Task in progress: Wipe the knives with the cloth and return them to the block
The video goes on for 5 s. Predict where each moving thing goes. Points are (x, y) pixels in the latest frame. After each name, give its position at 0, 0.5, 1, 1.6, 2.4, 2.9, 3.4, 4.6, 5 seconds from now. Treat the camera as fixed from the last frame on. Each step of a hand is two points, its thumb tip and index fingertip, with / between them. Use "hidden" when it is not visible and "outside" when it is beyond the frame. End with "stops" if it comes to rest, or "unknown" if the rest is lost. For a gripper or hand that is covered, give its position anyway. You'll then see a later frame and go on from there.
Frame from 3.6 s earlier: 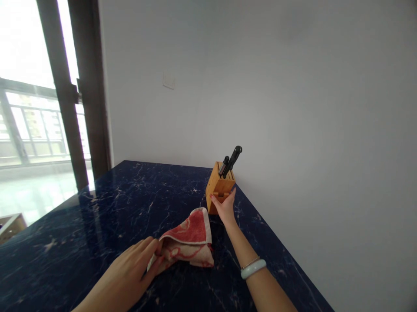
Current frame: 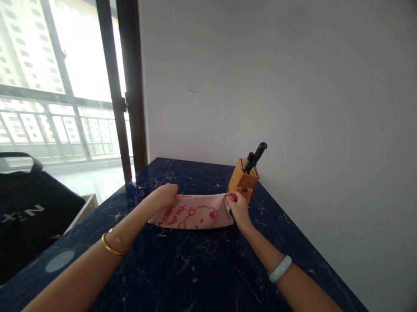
pink patterned cloth: (194, 212) (193, 213) (192, 208) (190, 209) (195, 213) (199, 218) (199, 220) (182, 219) (179, 218)
right hand: (229, 196)/(227, 196) (219, 193)/(219, 191) (214, 190)/(217, 186) (236, 215)/(231, 208) (237, 227)/(234, 225) (240, 211)/(239, 213) (237, 212)/(239, 213) (176, 198)/(181, 195) (152, 210)/(159, 206)

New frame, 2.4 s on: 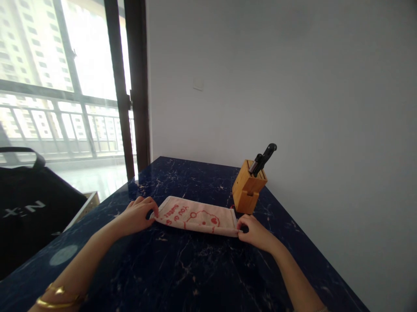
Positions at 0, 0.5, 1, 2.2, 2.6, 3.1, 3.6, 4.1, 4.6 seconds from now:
pink patterned cloth: (197, 217) (201, 222) (202, 224) (183, 222) (180, 221) (177, 221) (186, 218) (236, 219) (245, 220)
left hand: (154, 217)/(156, 216) (163, 207)/(165, 206) (168, 205)/(168, 199) (158, 209)/(153, 219) (153, 212)/(150, 219) (161, 205)/(151, 215) (169, 213)/(166, 219) (221, 216)/(218, 216) (225, 215)/(221, 216)
right hand: (241, 234)/(238, 231) (245, 216)/(243, 218) (241, 217)/(243, 218) (177, 200)/(183, 197) (152, 212)/(159, 208) (199, 205)/(203, 210) (204, 224)/(204, 233) (254, 220)/(256, 231) (266, 221)/(269, 223)

